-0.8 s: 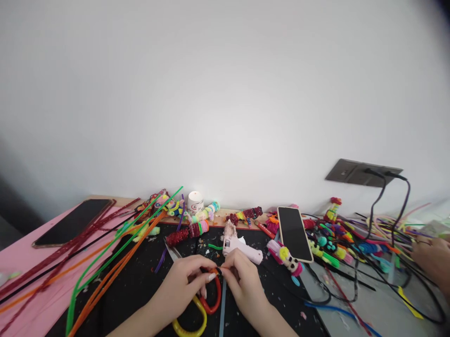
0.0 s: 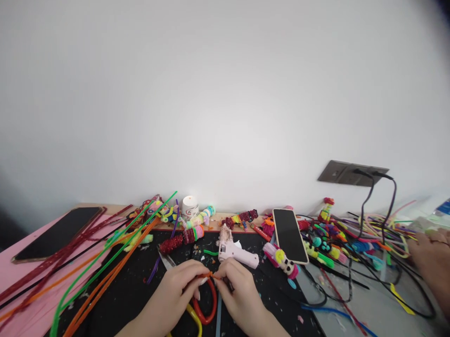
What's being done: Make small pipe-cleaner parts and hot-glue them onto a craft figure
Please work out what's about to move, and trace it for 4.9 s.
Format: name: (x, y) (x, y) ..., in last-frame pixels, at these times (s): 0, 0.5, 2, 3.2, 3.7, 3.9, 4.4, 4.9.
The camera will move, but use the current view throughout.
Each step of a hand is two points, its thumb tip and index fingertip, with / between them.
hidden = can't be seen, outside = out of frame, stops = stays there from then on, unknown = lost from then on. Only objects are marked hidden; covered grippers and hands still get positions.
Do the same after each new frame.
small orange pipe-cleaner piece: (210, 275) (208, 274) (213, 279) (195, 249) stops
left hand: (204, 276)/(213, 280) (206, 278)/(212, 278) (211, 283)/(214, 277) (192, 251)/(192, 245) stops
right hand: (219, 278)/(216, 285) (220, 278)/(217, 286) (222, 274)/(217, 280) (227, 263)/(222, 251) (225, 264)/(221, 249) (225, 264)/(221, 250) (225, 265)/(220, 251) (225, 268)/(221, 254)

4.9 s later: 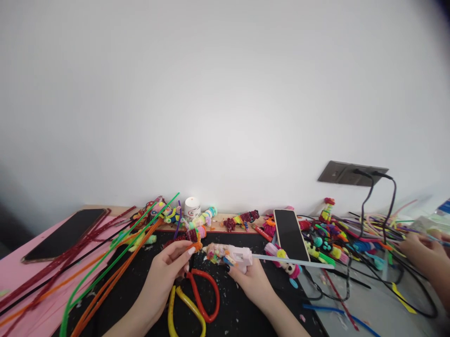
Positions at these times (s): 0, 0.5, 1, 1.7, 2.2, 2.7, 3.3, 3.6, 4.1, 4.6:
small orange pipe-cleaner piece: (198, 246) (198, 248) (197, 246) (206, 258) (210, 266) stops
left hand: (195, 249)/(194, 244) (197, 250)/(196, 246) (195, 249)/(194, 245) (204, 262)/(203, 260) (207, 267)/(207, 266) (207, 263)/(207, 264) (209, 265)/(209, 265) stops
right hand: (227, 267)/(223, 253) (228, 263)/(224, 250) (227, 268)/(221, 255) (239, 264)/(231, 236) (229, 267)/(217, 257) (223, 268)/(214, 268) (221, 270)/(214, 273) stops

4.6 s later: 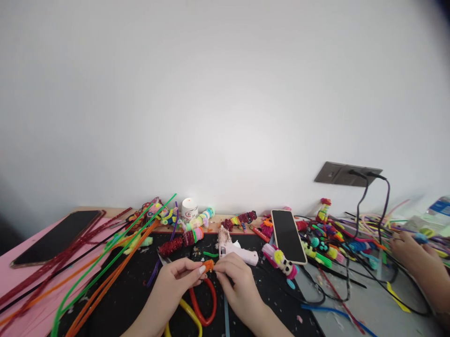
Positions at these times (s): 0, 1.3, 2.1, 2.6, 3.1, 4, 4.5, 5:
left hand: (205, 267)/(206, 270) (207, 270)/(205, 274) (208, 280)/(204, 278) (208, 282)/(203, 283) (209, 282)/(203, 283) (207, 277)/(200, 278) (205, 274)/(198, 277) (204, 271)/(197, 276)
right hand: (219, 270)/(210, 274) (219, 275)/(211, 267) (217, 275)/(210, 276) (216, 276)/(209, 278) (215, 276)/(208, 279) (224, 269)/(219, 271) (236, 255)/(235, 270) (236, 254)/(235, 268)

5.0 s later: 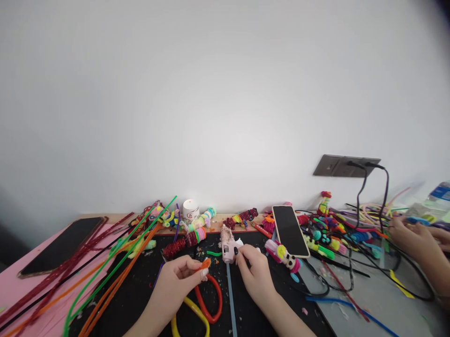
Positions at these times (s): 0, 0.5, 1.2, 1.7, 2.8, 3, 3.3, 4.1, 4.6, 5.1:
small orange pipe-cleaner piece: (205, 265) (204, 261) (209, 260) (213, 269) (211, 273) (212, 273) (212, 273) (212, 275) (212, 272) (206, 261)
left hand: (209, 271)/(201, 275) (208, 267)/(202, 272) (211, 264)/(204, 263) (216, 274)/(212, 262) (217, 278)/(213, 266) (218, 278)/(212, 266) (217, 278)/(212, 265) (217, 279)/(212, 268) (217, 275)/(212, 265) (208, 263)/(202, 253)
right hand: (239, 252)/(239, 265) (237, 254)/(237, 267) (229, 265)/(225, 263) (223, 272)/(217, 272) (223, 271)/(213, 270) (223, 270)/(214, 273) (223, 271)/(216, 274) (225, 270)/(217, 273) (229, 268)/(220, 262) (247, 260)/(240, 240)

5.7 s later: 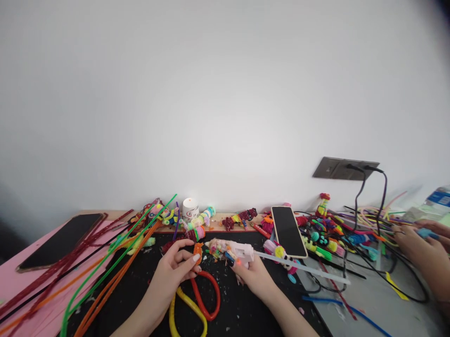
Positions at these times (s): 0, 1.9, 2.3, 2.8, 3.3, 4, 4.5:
small orange pipe-cleaner piece: (198, 251) (193, 246) (202, 254) (204, 257) stops
pale pink hot glue gun: (237, 250) (235, 243) (228, 245) stops
left hand: (200, 253)/(194, 244) (195, 250)/(190, 240) (202, 258)/(199, 247) (205, 261)/(202, 250) (205, 261)/(201, 250) (204, 262)/(200, 255) (204, 263)/(199, 258)
right hand: (230, 261)/(225, 256) (237, 254)/(232, 242) (237, 261)/(228, 238) (228, 276)/(213, 254) (227, 280)/(210, 257) (224, 286)/(206, 259) (223, 286)/(207, 260)

